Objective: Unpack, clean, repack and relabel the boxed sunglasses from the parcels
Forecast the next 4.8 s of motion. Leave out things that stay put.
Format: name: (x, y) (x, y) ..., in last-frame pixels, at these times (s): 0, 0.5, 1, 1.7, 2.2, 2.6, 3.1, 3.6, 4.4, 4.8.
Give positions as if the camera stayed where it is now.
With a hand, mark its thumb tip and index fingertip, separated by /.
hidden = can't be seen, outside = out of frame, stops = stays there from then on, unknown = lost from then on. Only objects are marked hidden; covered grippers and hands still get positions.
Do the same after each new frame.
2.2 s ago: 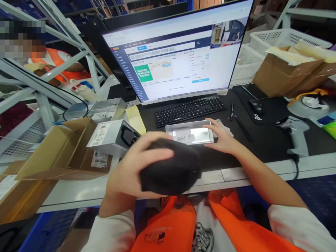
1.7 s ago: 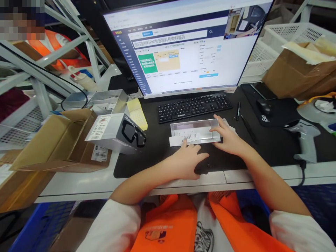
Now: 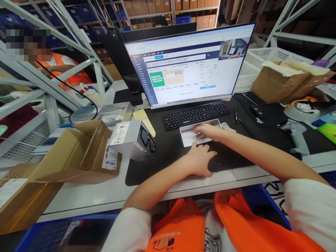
black glasses case: (216, 158) (217, 159) (216, 159) (213, 157) (223, 155) (222, 155) (222, 163) (217, 156) (209, 151) (203, 146)
left hand: (213, 175)/(216, 154) (213, 175)/(217, 154) (214, 175)/(217, 154) (213, 173)/(217, 150) (223, 166)/(225, 142) (227, 167)/(222, 144) (226, 153)/(222, 149) (215, 151)/(218, 148) (199, 151)/(202, 152) (204, 156)/(202, 144)
right hand: (191, 130)/(193, 133) (195, 137)/(196, 138) (202, 135)/(201, 135) (224, 136)/(225, 130) (226, 158)/(223, 155) (229, 153)/(231, 158) (225, 153)/(222, 155) (224, 154)/(229, 156) (213, 154)/(209, 151) (203, 150)/(205, 151)

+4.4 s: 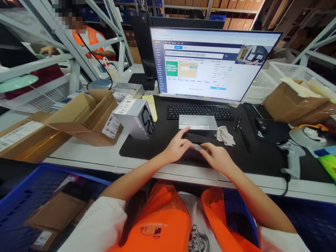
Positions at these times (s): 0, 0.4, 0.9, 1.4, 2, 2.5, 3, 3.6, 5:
black glasses case: (200, 145) (195, 140) (194, 142) (194, 141) (199, 141) (197, 143) (199, 113) (201, 116) hidden
grey pouch with blue drawstring: (196, 147) (196, 147) (196, 147) (192, 142) (219, 131) (240, 122) (241, 122) (239, 121) (202, 122)
left hand: (190, 142)/(193, 144) (194, 149)/(195, 138) (188, 143)/(190, 136) (191, 150)/(190, 135) (192, 151)/(193, 137) (190, 154)/(183, 152) (192, 127)/(185, 123) (197, 118)/(190, 115) (199, 103)/(196, 106)
right hand: (202, 149)/(200, 146) (195, 143)/(196, 145) (197, 144)/(199, 146) (198, 136)/(198, 138) unknown

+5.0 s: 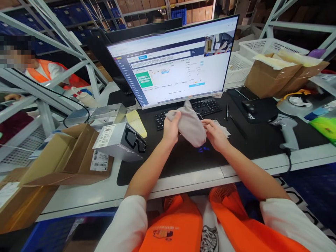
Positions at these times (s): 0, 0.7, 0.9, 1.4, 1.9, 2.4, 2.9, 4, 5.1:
grey pouch with blue drawstring: (190, 126) (209, 132) (205, 144) (198, 142) (201, 144) (204, 142) (201, 144) stops
left hand: (180, 110)/(179, 112) (191, 121)/(190, 121) (205, 134)/(206, 128) (200, 127)/(197, 130) (206, 131)/(202, 134) (205, 130)/(204, 133) (203, 126)/(201, 129) (203, 132)/(201, 133) (191, 122)/(191, 124)
right hand: (207, 125)/(201, 124) (223, 130)/(223, 126) (206, 137)/(212, 136) (206, 132)/(203, 131) (208, 127)/(211, 131) (232, 115)/(230, 117) (203, 134)/(202, 132) (217, 122)/(217, 125) (198, 143)/(196, 128)

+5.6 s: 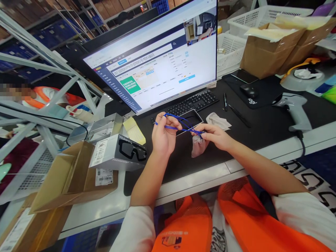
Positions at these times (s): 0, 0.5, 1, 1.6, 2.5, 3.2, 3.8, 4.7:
grey pouch with blue drawstring: (199, 144) (203, 143) (199, 141) (204, 143) (207, 144) (199, 144) (203, 123) (172, 120)
left hand: (168, 114)/(167, 116) (200, 137)/(200, 131) (192, 132)/(198, 128) (193, 134)/(189, 138) (202, 142)/(205, 134) (203, 136)/(206, 123) (193, 129)/(193, 121) (161, 113)/(157, 118)
right hand: (198, 136)/(194, 135) (209, 116)/(207, 126) (211, 119)/(214, 103) (210, 128)/(209, 131) (207, 130)/(206, 128) (207, 131)/(207, 132) (217, 113)/(217, 113) (228, 101)/(234, 103)

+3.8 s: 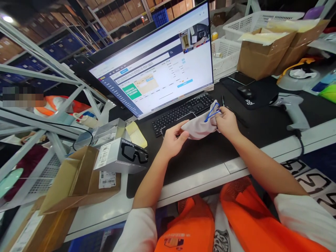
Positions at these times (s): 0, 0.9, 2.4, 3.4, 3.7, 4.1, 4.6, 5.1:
grey pouch with blue drawstring: (201, 125) (172, 123) (198, 155) (198, 155) (198, 155) (198, 155) (198, 155) (198, 145)
white protective sleeve: (214, 112) (210, 107) (195, 123) (204, 106) (204, 106) (203, 107) (203, 107) (207, 103)
small lens insert frame: hidden hidden hidden (181, 120) (185, 125) (187, 125) hidden hidden
left hand: (190, 130)/(191, 124) (161, 117)/(157, 122) (197, 133)/(197, 121) (175, 121)/(176, 121) (179, 125)/(181, 126) (185, 129)/(182, 134) (186, 128)/(183, 125) (200, 145)/(199, 145)
right hand: (214, 114)/(214, 115) (223, 103)/(229, 105) (213, 114)/(215, 116) (223, 103)/(226, 106) (223, 104)/(225, 106) (222, 105)/(225, 107) (222, 104)/(224, 107) (225, 101)/(228, 104)

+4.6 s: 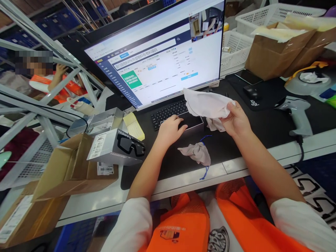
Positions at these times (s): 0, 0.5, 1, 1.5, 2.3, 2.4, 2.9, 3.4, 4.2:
grey pouch with blue drawstring: (196, 153) (198, 144) (164, 110) (198, 117) hidden hidden hidden hidden (198, 119)
white protective sleeve: (207, 104) (211, 100) (217, 95) (214, 98) (190, 119) (189, 121) (187, 123) (185, 120) (179, 117)
left hand: (186, 125)/(183, 120) (200, 144)/(199, 143) (161, 105)/(166, 103) (201, 122)/(195, 118) (168, 112)/(173, 117) (165, 111)/(169, 118) (162, 112)/(166, 121) (157, 110)/(164, 117) (181, 126)/(177, 128)
right hand: (228, 103)/(229, 106) (232, 99)/(233, 103) (238, 97)/(239, 101) (237, 97)/(237, 103) (214, 113)/(212, 114) (212, 113)/(212, 116) (204, 128)/(203, 124) (209, 118)/(206, 119) (231, 102)/(227, 104)

